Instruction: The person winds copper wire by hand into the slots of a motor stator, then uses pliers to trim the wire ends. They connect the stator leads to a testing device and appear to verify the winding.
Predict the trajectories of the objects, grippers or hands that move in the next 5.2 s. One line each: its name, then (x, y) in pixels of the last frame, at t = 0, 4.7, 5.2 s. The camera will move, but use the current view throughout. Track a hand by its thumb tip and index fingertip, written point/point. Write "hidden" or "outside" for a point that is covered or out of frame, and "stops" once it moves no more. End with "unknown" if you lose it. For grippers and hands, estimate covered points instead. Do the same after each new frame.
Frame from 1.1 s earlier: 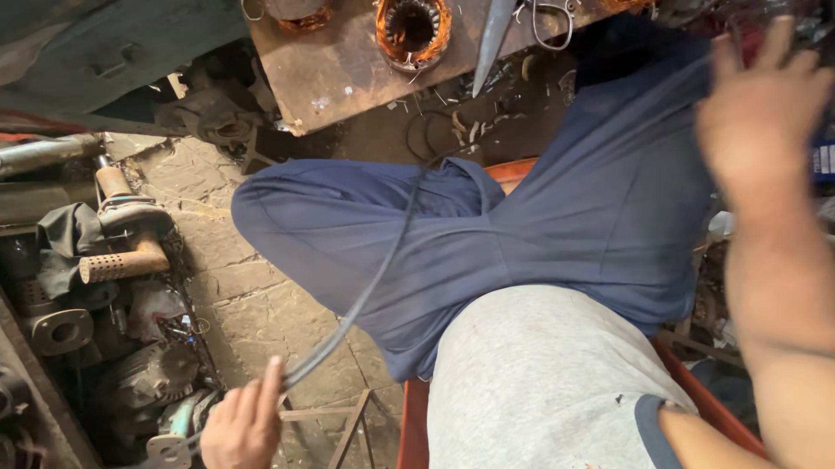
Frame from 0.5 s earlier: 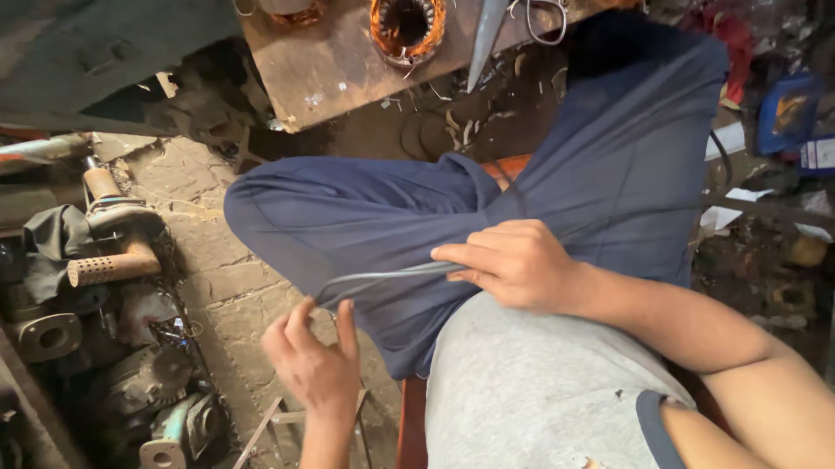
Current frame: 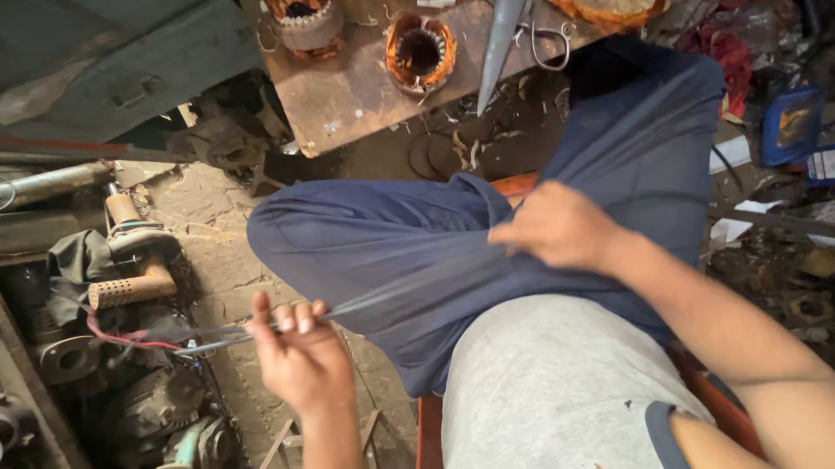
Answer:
black test cable with red and black leads: (424, 276) (402, 109) (411, 115)
left hand: (248, 327)/(269, 293) (89, 62)/(100, 33) (109, 39)/(121, 37)

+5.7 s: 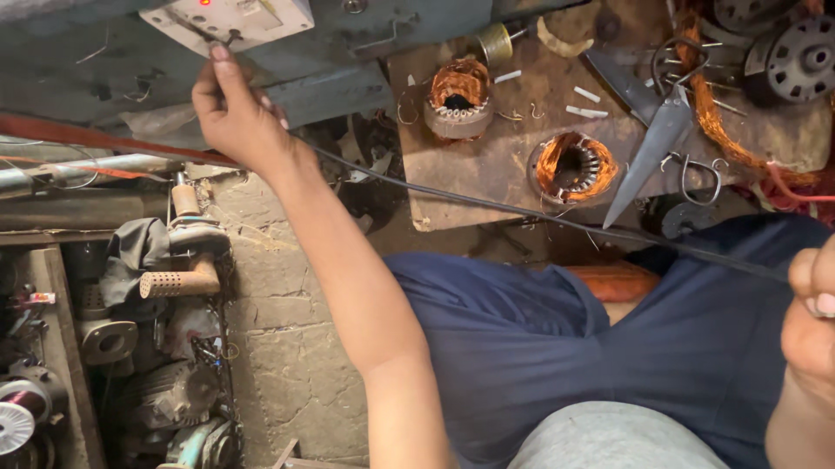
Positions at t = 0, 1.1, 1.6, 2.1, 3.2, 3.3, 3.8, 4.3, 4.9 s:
black test cable with red and black leads: (528, 212) (528, 207) (617, 240) (606, 245) (608, 264) (601, 263) (597, 260) stops
right hand: (831, 278)/outside (818, 294)/outside outside (784, 295)/(735, 301) (665, 299)/(659, 271) (656, 296)/(651, 271) (650, 284)/(638, 271) (651, 281)/(634, 270) (648, 279)/(630, 268)

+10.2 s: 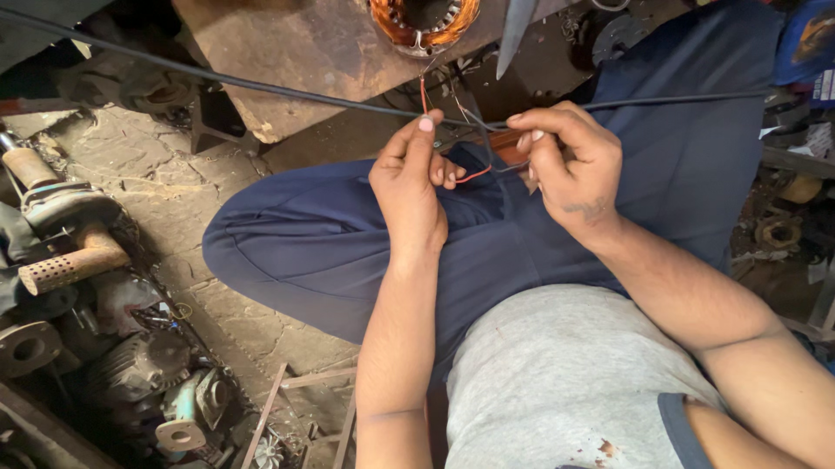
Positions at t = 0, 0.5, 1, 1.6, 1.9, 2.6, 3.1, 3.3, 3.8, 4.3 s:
black test cable with red and black leads: (484, 126) (485, 128) (484, 128) (483, 135) (481, 136) (425, 127) (546, 118) (542, 113) (443, 132) (439, 72)
left hand: (424, 121)/(441, 115) (424, 121)/(441, 114) (427, 126)/(444, 122) (456, 152)/(463, 161) (454, 150)/(463, 161) (558, 128)/(556, 114) (544, 138)/(543, 139) (537, 107)/(547, 115) (439, 129)/(455, 124) (434, 84)/(441, 67)
right hand: (540, 130)/(517, 126) (542, 130)/(517, 124) (543, 129)/(519, 125) (547, 138)/(522, 131) (542, 135)/(521, 129) (574, 139)/(562, 134) (784, 17)/(787, 15) (803, 18)/(793, 19) outside outside

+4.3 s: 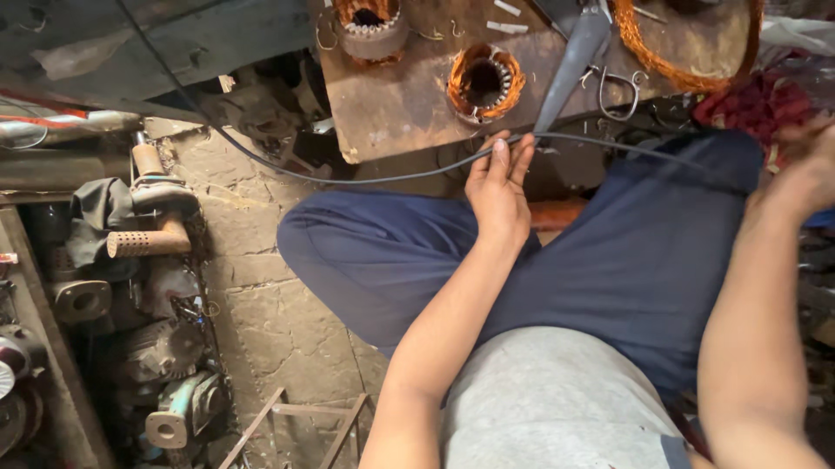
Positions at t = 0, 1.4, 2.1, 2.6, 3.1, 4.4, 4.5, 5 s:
black test cable with red and black leads: (502, 143) (521, 148) (239, 35) (215, 49) (212, 43) outside outside outside
left hand: (498, 145)/(506, 135) (470, 152)/(475, 150) (170, 36)/(159, 24) (166, 10)/outside outside/(169, 6) outside outside outside
right hand: (833, 105)/(821, 102) outside/(823, 73) (829, 62)/(807, 52) unknown

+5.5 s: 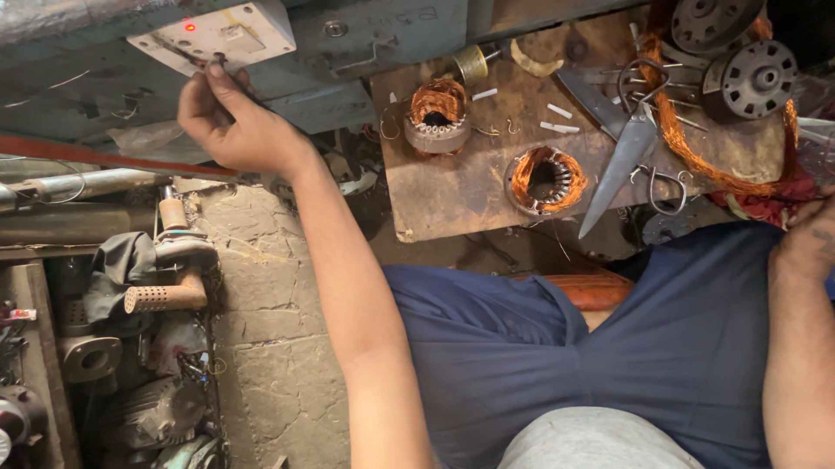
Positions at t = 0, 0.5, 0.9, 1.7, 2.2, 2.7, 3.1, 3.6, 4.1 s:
black test cable with red and black leads: (245, 92) (270, 105) (281, 116) (610, 294) (609, 309) (600, 312) (589, 307) stops
left hand: (210, 74)/(202, 76) (212, 67)/(217, 96) (214, 131)/(220, 132) (587, 336)/(592, 325) (569, 331)/(560, 344) (569, 330)/(559, 344) (550, 336)/(542, 346) (543, 325)/(535, 334) (539, 321)/(542, 321)
right hand: outside/(818, 185) outside/(826, 184) (795, 242)/(804, 242) (611, 325)/(618, 321) (643, 323)/(640, 312) (635, 316)/(626, 306) (632, 312)/(624, 302) (613, 317)/(602, 309) (616, 313)/(607, 303)

